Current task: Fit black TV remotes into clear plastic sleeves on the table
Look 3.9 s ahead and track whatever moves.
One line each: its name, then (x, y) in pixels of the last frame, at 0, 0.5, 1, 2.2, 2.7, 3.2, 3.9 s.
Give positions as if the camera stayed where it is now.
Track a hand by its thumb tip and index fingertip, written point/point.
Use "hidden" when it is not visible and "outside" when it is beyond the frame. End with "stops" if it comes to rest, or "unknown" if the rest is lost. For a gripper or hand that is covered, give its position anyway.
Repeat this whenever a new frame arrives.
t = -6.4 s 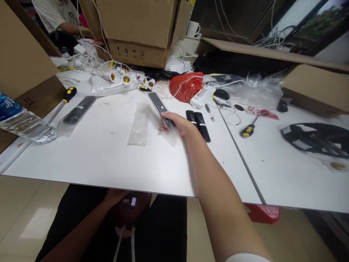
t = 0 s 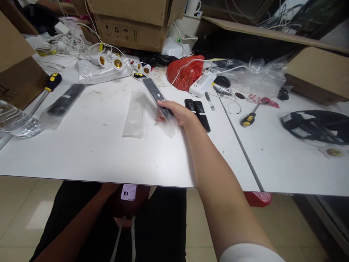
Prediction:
black TV remote: (158, 98) (157, 98) (157, 96) (153, 98) (153, 97) (150, 97) (156, 100)
clear plastic sleeve: (160, 103) (159, 104) (159, 101) (156, 102) (155, 99) (148, 94) (137, 74)
right hand: (157, 101)/(160, 108) (156, 101)/(160, 107) (155, 102)/(159, 103) (153, 108)/(155, 106) (155, 107)/(155, 106) stops

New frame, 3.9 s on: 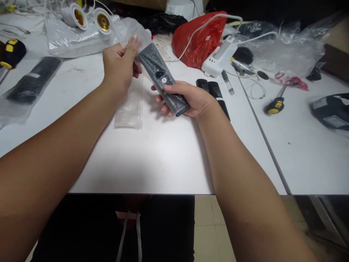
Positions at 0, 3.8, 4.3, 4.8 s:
black TV remote: (163, 79) hidden (189, 90) (189, 90)
clear plastic sleeve: (133, 35) (126, 82) (129, 78) (128, 86)
left hand: (136, 30)/(138, 59) (101, 45)/(109, 48) (109, 44)/(100, 40) (115, 33)/(113, 42)
right hand: (160, 87)/(157, 89) (164, 53)/(164, 65) (145, 95)/(150, 93) (144, 110)/(151, 106)

